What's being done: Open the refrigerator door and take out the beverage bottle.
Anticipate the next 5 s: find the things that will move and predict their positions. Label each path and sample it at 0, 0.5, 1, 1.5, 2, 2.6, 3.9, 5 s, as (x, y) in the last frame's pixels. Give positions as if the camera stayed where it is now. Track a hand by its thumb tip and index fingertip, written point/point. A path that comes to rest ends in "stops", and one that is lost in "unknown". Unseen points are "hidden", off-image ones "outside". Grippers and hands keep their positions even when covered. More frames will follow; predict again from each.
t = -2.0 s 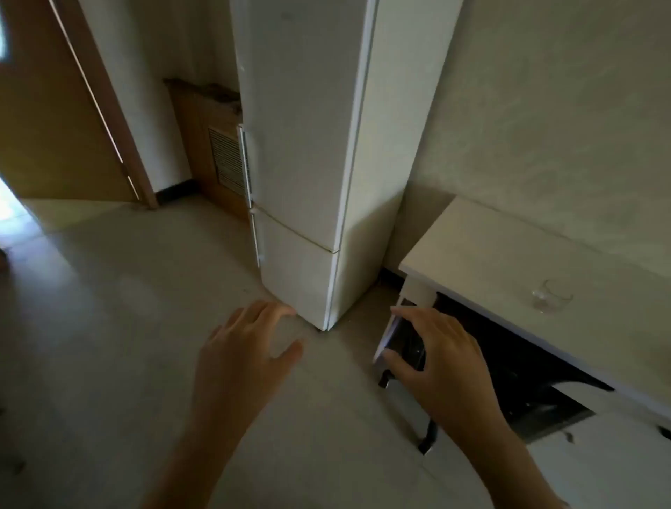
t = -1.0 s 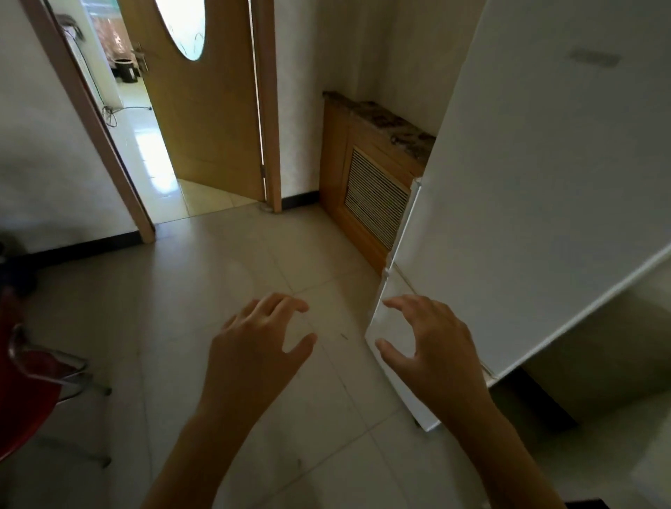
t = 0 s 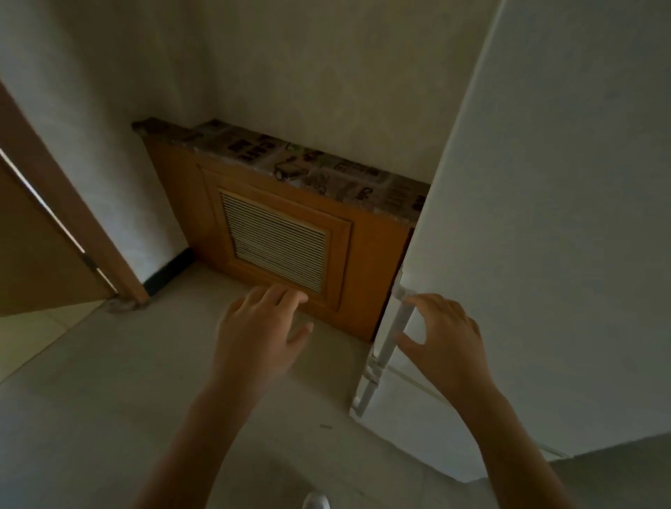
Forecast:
white upper refrigerator door: (545, 236) (545, 236) (654, 229) (618, 240) outside outside outside outside
clear bottle of dark red drink: hidden hidden hidden hidden hidden (550, 339) outside outside
left hand: (306, 330)/(300, 303) (398, 220)/(398, 196) (446, 187)/(458, 112) (449, 199)/(462, 120) (440, 260)/(482, 168) (486, 464)/(573, 353) outside outside
right hand: (397, 329)/(402, 297) (391, 292)/(402, 275) (392, 276)/(406, 295) (392, 276)/(407, 294) (382, 321)/(424, 341) (498, 502)/outside unknown

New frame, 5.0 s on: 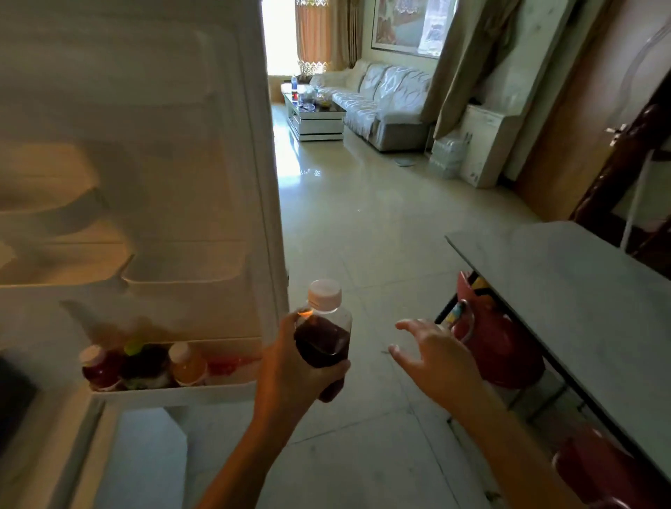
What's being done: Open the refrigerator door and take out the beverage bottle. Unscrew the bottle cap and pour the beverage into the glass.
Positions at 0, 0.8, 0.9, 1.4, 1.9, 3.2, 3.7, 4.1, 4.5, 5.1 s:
clear bottle of dark red drink: (322, 344) (394, 250) (386, 241) (340, 187) (278, 157) (133, 152) (110, 155) (106, 147) (103, 148) (117, 148)
white bottle cap: (324, 293) (394, 217) (384, 209) (336, 164) (271, 137) (123, 138) (93, 128) (88, 121) (88, 122) (101, 119)
left hand: (353, 366)/(315, 313) (415, 264)/(379, 236) (405, 253)/(372, 228) (356, 196)/(328, 178) (292, 163)/(267, 146) (149, 155)/(120, 146) (126, 155)/(95, 152) (121, 149)/(93, 144) (120, 148)/(89, 144) (130, 150)/(104, 146)
right hand: (390, 343)/(394, 321) (441, 271)/(436, 264) (430, 257)/(426, 252) (372, 185)/(369, 184) (298, 153)/(294, 155) (130, 124)/(121, 132) (85, 135)/(89, 138) (84, 128)/(85, 131) (82, 125)/(79, 133) (103, 127)/(89, 125)

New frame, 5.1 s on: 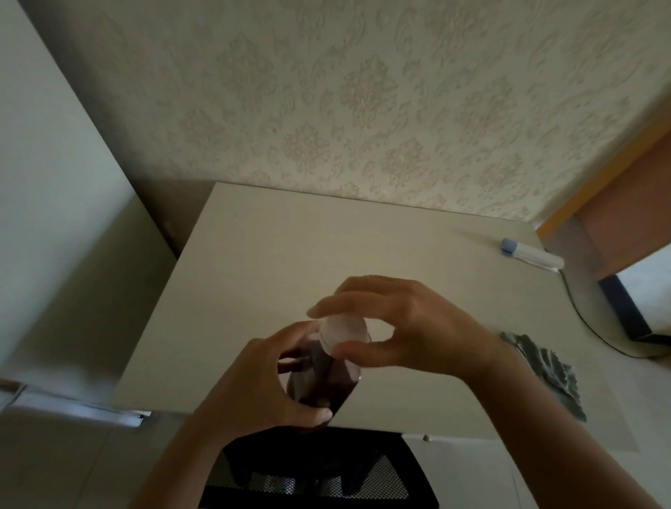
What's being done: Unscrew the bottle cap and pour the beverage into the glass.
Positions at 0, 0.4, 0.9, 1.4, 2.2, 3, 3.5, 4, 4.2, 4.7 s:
clear bottle of dark red drink: (323, 373) (316, 363) (299, 345) (287, 335) (290, 311) (311, 310) stops
white bottle cap: (344, 332) (345, 328) (391, 340) (382, 362) hidden (385, 365) stops
small clear drinking glass: (353, 342) (353, 342) (353, 342) (353, 342) (348, 330) (364, 314) (364, 316) stops
left hand: (331, 412)/(332, 334) (331, 405)/(324, 321) (317, 383)/(303, 311) (301, 370)/(288, 303) (284, 344)/(286, 282) (297, 329)/(319, 266) (302, 331)/(323, 264) (302, 333)/(323, 268) stops
right hand: (328, 339)/(307, 299) (335, 333)/(324, 305) (382, 350)/(387, 325) (373, 375)/(380, 337) (344, 352)/(341, 302) (351, 341)/(357, 277) (350, 341)/(359, 276) (352, 343)/(358, 278) stops

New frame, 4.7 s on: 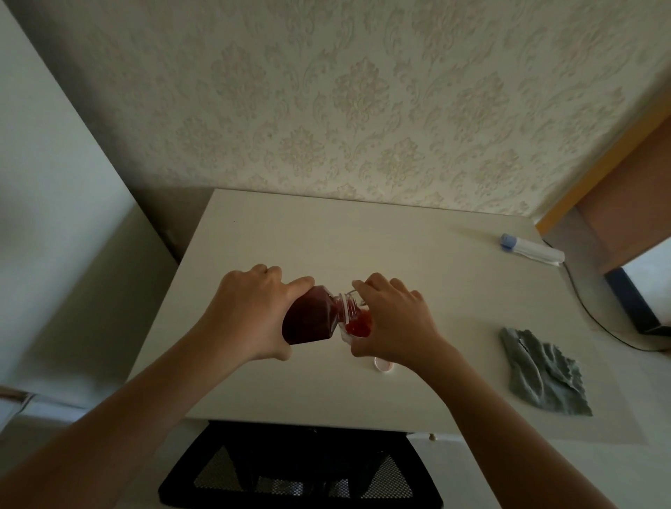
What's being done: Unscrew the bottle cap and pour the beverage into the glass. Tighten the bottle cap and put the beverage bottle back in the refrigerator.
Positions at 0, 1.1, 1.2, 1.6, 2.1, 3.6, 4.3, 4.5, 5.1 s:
clear bottle of dark red drink: (308, 315) (298, 327) (293, 330) (269, 350) (277, 352) (281, 356) (272, 338) (264, 348) (224, 374)
white bottle cap: (385, 365) hidden hidden hidden hidden (402, 327) (307, 297) (298, 308) (253, 327)
small clear drinking glass: (358, 319) (351, 326) (351, 326) (363, 331) (356, 341) (360, 346) stops
left hand: (297, 338)/(316, 271) (294, 363)/(301, 290) (293, 367)/(291, 294) (272, 382)/(266, 321) (280, 382)/(273, 328) (285, 389)/(278, 329) (283, 372)/(276, 292) (274, 388)/(278, 301) (242, 411)/(246, 315)
right hand: (347, 345)/(352, 282) (335, 347)/(346, 291) (337, 344)/(348, 290) (350, 349)/(360, 302) (346, 356)/(357, 319) (394, 332)/(404, 317) (305, 309)/(300, 274) (305, 323)/(282, 286) (260, 302)/(259, 289)

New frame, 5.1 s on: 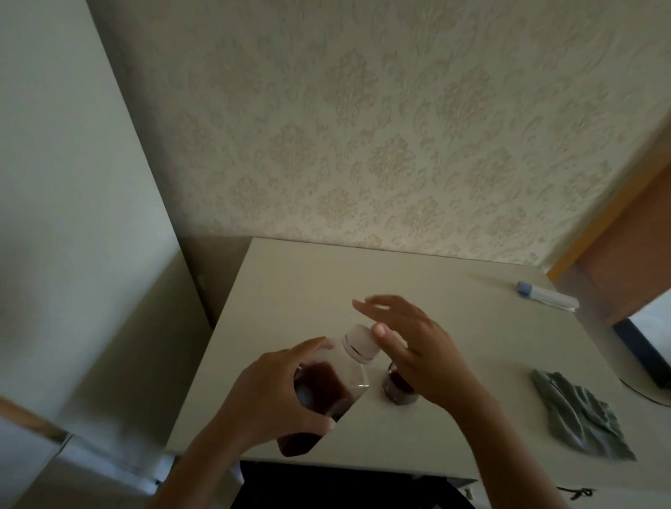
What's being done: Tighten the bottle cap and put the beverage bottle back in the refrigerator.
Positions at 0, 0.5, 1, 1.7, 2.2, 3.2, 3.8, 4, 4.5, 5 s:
clear bottle of dark red drink: (323, 390) (335, 415) (399, 465) outside hidden hidden hidden hidden hidden hidden
white bottle cap: (362, 343) (373, 368) (451, 429) outside hidden hidden hidden hidden hidden hidden
left hand: (341, 425)/(339, 339) (351, 446)/(351, 357) outside/(391, 389) outside unknown
right hand: (373, 321)/(351, 316) (362, 341)/(340, 334) (423, 391)/(385, 377) outside unknown

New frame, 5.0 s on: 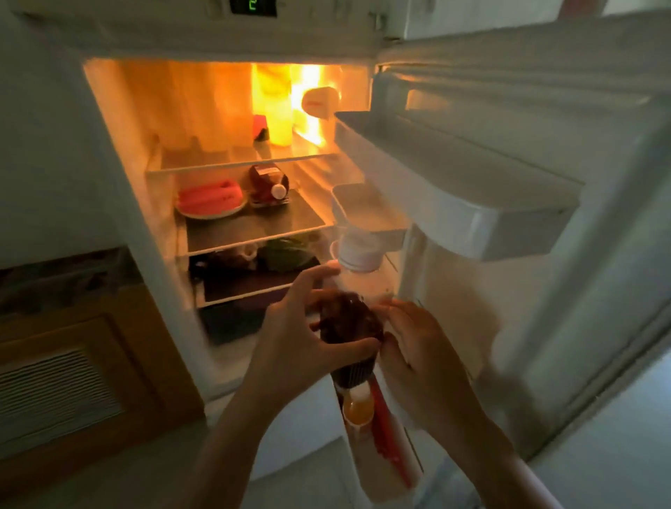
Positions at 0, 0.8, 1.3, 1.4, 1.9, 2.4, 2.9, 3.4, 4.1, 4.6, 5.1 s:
white upper refrigerator door: (503, 257) (503, 257) (455, 241) (458, 241) (432, 253) (310, 234) (296, 208) (304, 201) (291, 207) stops
clear bottle of dark red drink: (350, 320) (398, 319) (396, 314) (396, 314) hidden hidden hidden hidden hidden hidden hidden
white bottle cap: (360, 252) (426, 274) (419, 270) (419, 270) hidden hidden hidden hidden hidden hidden hidden
left hand: (382, 348)/(347, 269) (437, 359)/(412, 280) (427, 373)/(434, 322) (423, 362)/(436, 333) (399, 349)/(351, 246) (185, 304)/(139, 237) (111, 222)/(69, 175) (115, 202)/(83, 166) (176, 247)/(159, 209) (352, 428)/(362, 375) (503, 457)/(491, 406)
right hand: (381, 324)/(363, 312) (440, 396)/(458, 369) (492, 395)/(583, 385) (504, 406)/(581, 387) (371, 489)/(379, 449) (244, 449)/(257, 414) (166, 362)/(182, 366) (168, 323)/(174, 328) (228, 342)/(238, 329) (420, 497)/(432, 473) outside

